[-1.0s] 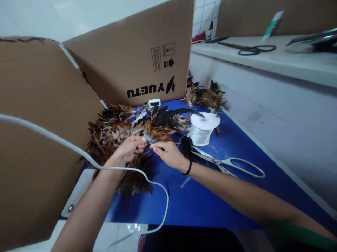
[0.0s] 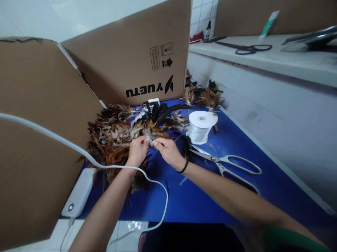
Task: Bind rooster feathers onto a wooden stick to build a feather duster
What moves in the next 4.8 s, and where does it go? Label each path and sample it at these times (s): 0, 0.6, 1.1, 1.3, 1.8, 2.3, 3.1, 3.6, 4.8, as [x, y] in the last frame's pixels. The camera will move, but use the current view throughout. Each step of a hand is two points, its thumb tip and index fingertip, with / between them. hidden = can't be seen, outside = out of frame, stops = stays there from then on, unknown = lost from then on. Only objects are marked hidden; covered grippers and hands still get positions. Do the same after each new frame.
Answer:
feather duster on a wooden stick: [153, 129] [153, 128] [155, 123] [153, 124] [152, 124] [154, 125] [156, 120] [160, 124] [149, 128]
white ribbon spool: [201, 127] [201, 127] [201, 127] [201, 127] [201, 127] [201, 127] [201, 127] [201, 127] [207, 117]
left hand: [150, 139]/[150, 146] [148, 141]/[151, 143] [154, 144]/[153, 133] [149, 141]/[151, 134] [155, 139]/[155, 139] [153, 138]/[154, 147] [155, 135]/[157, 140] [161, 135]/[160, 142] [152, 137]/[152, 139]
right hand: [156, 143]/[151, 146] [153, 142]/[152, 150] [153, 138]/[158, 148] [153, 137]/[155, 147] [154, 138]/[153, 145] [155, 138]/[158, 144] [156, 135]/[158, 143] [158, 137]/[161, 141] [209, 127]/[221, 110]

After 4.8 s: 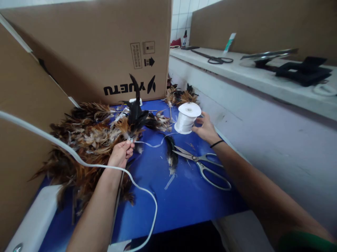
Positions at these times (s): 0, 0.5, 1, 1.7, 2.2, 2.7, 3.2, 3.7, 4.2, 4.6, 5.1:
feather duster on a wooden stick: [131, 131] [127, 130] [130, 130] [127, 120] [127, 121] [135, 127] [146, 134] [148, 135] [149, 135] [148, 135] [143, 137]
small brown feather: hidden hidden hidden hidden hidden [117, 225] [148, 145] [145, 138] [147, 138] [145, 136] hidden
left hand: [134, 141]/[134, 143] [131, 141]/[132, 143] [132, 139]/[134, 142] [130, 130]/[130, 133] [128, 133]/[128, 137] [135, 138]/[138, 140] [147, 144]/[145, 152] [151, 148]/[150, 153] [152, 147]/[151, 156] [152, 148]/[149, 153] [145, 147]/[146, 147]
right hand: [189, 128]/[198, 112] [185, 121]/[196, 110] [162, 184]/[155, 188] [123, 184]/[118, 184] [104, 209]/[107, 206] [124, 222]/[123, 223] [154, 146]/[149, 147] [150, 145]/[148, 147] [150, 144]/[151, 147] [151, 144]/[150, 136] [153, 181]/[152, 183]

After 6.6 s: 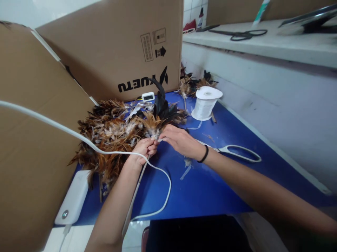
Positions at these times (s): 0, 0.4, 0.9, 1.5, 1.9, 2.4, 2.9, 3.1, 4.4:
feather duster on a wooden stick: [156, 127] [158, 127] [159, 127] [159, 127] [158, 128] [159, 128] [163, 125] [164, 124] [166, 123]
left hand: [157, 139]/[158, 140] [162, 140]/[161, 142] [162, 140]/[162, 142] [161, 140]/[161, 142] [158, 140]/[157, 142] [159, 140]/[157, 143] [162, 139]/[161, 145] [159, 139]/[161, 143] [162, 136]/[164, 135]
right hand: [165, 138]/[160, 140] [163, 138]/[159, 141] [163, 138]/[160, 141] [163, 138]/[163, 133] [169, 140]/[173, 140] [165, 142]/[164, 146] [163, 137]/[167, 140] [163, 137]/[167, 142] [162, 134]/[165, 138]

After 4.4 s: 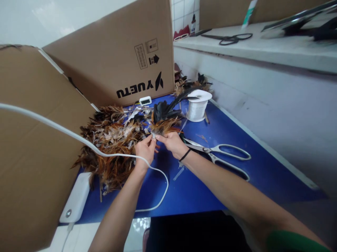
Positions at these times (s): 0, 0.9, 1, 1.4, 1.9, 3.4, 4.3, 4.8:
left hand: [156, 138]/[158, 137] [155, 144]/[154, 135] [157, 144]/[156, 134] [156, 137]/[150, 131] [159, 135]/[160, 142] [160, 133]/[162, 136] [156, 137]/[159, 139] [158, 137]/[160, 135]
right hand: [155, 136]/[158, 140] [157, 136]/[163, 143] [157, 133]/[163, 141] [158, 131]/[162, 138] [158, 132]/[168, 140] [159, 131]/[161, 138] [159, 134]/[160, 139] [157, 132]/[164, 138]

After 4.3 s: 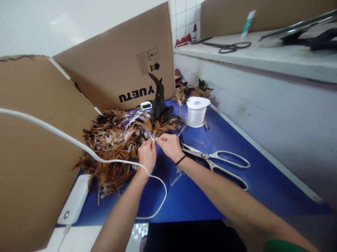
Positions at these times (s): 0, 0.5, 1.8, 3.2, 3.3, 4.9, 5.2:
feather duster on a wooden stick: [155, 128] [157, 126] [157, 129] [161, 129] [161, 129] [158, 140] [158, 139]
left hand: [154, 142]/[157, 144] [156, 142]/[158, 139] [158, 141]/[157, 150] [151, 140]/[153, 144] [150, 139]/[151, 143] [158, 147]/[160, 150] [159, 148]/[161, 148]
right hand: [157, 139]/[158, 144] [155, 137]/[161, 143] [157, 140]/[161, 145] [157, 137]/[168, 142] [157, 137]/[168, 142] [162, 148]/[163, 150] [164, 147]/[163, 151]

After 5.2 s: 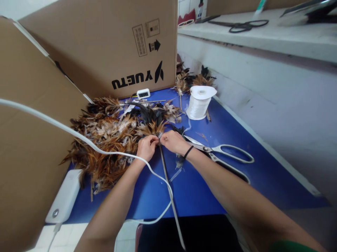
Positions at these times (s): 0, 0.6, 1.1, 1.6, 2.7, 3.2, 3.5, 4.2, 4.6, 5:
right hand: [163, 140]/[162, 144] [160, 137]/[160, 142] [165, 137]/[163, 141] [161, 141]/[160, 145] [162, 137]/[157, 138] [160, 138]/[158, 138] [161, 137]/[159, 136] stops

